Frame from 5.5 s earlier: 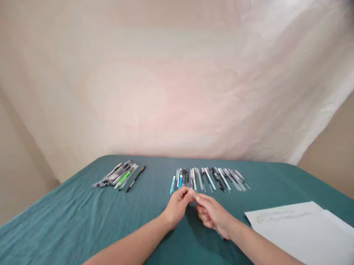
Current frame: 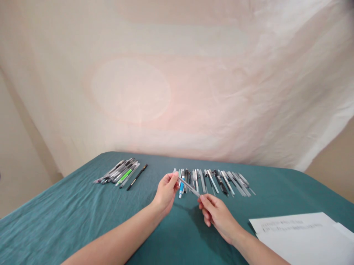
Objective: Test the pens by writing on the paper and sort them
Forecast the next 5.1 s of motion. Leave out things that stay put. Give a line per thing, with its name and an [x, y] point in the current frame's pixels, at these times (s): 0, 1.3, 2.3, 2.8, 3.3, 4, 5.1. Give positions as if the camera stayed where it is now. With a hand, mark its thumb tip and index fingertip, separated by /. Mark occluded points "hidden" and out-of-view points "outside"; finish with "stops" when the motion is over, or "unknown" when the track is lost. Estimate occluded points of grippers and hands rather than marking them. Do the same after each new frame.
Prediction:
translucent gray pen barrel: [189, 186] [189, 186] [163, 167] [165, 180] [168, 186] stops
thin ink refill with end plug: hidden hidden [187, 187] [191, 186] [192, 187] [191, 187] [186, 179]
left hand: [178, 174]/[178, 179] [177, 174]/[178, 178] [154, 157]/[156, 160] [171, 166]/[169, 173] [172, 173]/[170, 175] [172, 178]/[169, 175] [187, 166]/[190, 170]
right hand: [203, 195]/[200, 204] [203, 194]/[197, 203] [200, 199]/[197, 204] [202, 197]/[198, 201] [201, 197]/[199, 202] [202, 198]/[198, 200] [203, 196]/[199, 197]

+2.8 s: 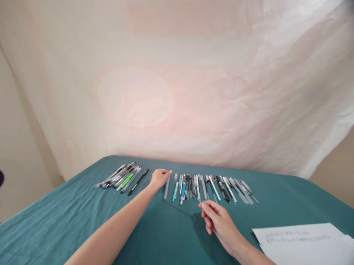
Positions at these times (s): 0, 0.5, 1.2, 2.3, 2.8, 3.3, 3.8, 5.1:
thin ink refill with end plug: [192, 193] [194, 194] [193, 194] [188, 185] [191, 219] [189, 213] [165, 191] [167, 194]
left hand: [173, 171]/[170, 178] [174, 179]/[171, 180] [173, 183]/[171, 180] [188, 172]/[191, 176] [204, 206]/[202, 213] [198, 199]/[196, 206] [174, 179]/[170, 185] [166, 209]/[174, 187]
right hand: [203, 204]/[200, 209] [203, 204]/[201, 209] [203, 205]/[199, 207] [204, 203]/[201, 204] [207, 202]/[202, 195] [206, 202]/[203, 195] [208, 201]/[202, 196] [206, 202]/[200, 205]

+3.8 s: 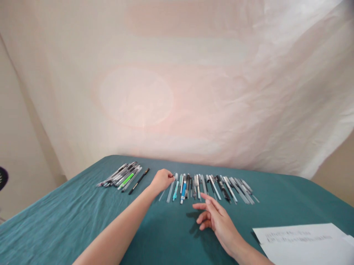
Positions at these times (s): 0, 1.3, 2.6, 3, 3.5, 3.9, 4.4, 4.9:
left hand: [175, 178]/[170, 184] [167, 207]/[174, 186] [162, 188]/[161, 184] [134, 172]/[133, 171] [137, 174]/[135, 171] [137, 175]/[139, 174] [139, 174]/[135, 173] [137, 176]/[136, 175]
right hand: [208, 199]/[202, 195] [206, 201]/[200, 204] stops

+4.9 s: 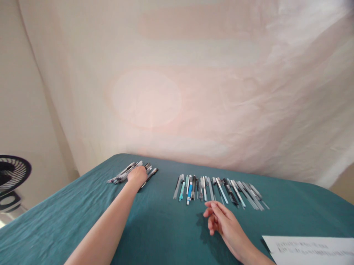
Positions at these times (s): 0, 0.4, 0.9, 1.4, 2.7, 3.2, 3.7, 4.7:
green pen: hidden [142, 171] [199, 186] [228, 230] [203, 203] [200, 226] [199, 224] [199, 229]
left hand: [145, 174]/[144, 174] [149, 171]/[146, 172] [202, 178]/[203, 183] [223, 211]/[223, 211] [193, 184]/[201, 182] [188, 196]/[193, 196] [188, 196]/[192, 195] [189, 198]/[189, 202]
right hand: [213, 204]/[207, 206] [214, 204]/[207, 206] [212, 204]/[205, 209] [245, 220]/[248, 228] [204, 201]/[197, 209] [199, 215]/[192, 226] [200, 213]/[192, 225] [198, 215]/[193, 227]

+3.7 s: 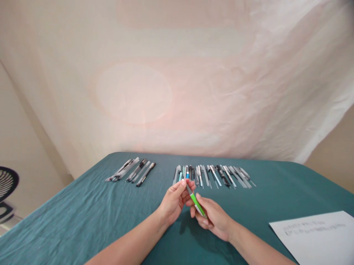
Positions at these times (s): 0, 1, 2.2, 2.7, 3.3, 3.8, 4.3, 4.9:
green pen: [196, 203] [196, 208] [200, 209] [199, 214] [197, 207] [197, 206] [197, 205] [203, 213]
left hand: [185, 183]/[189, 182] [186, 185]/[187, 188] [191, 187]/[196, 185] [193, 192]/[188, 193] [191, 190]/[185, 192] [189, 189]/[184, 190] [183, 181]/[180, 184] [181, 178]/[182, 177]
right hand: [197, 196]/[190, 206] [195, 198]/[191, 208] [197, 194]/[192, 202] [194, 200]/[193, 207] [195, 196]/[192, 206] [195, 196]/[191, 206] [192, 203]/[192, 204] [197, 198]/[194, 202]

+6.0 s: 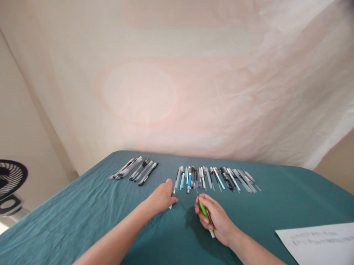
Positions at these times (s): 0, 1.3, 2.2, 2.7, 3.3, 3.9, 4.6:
thin ink refill: [197, 191] [195, 197] [193, 195] [193, 195] [189, 188] [175, 205] [172, 208]
left hand: [176, 200]/[174, 191] [195, 191]/[197, 196] [179, 192]/[175, 196] [180, 190]/[175, 195] [185, 176]/[187, 182] [180, 193]/[180, 188] [181, 194]/[181, 194]

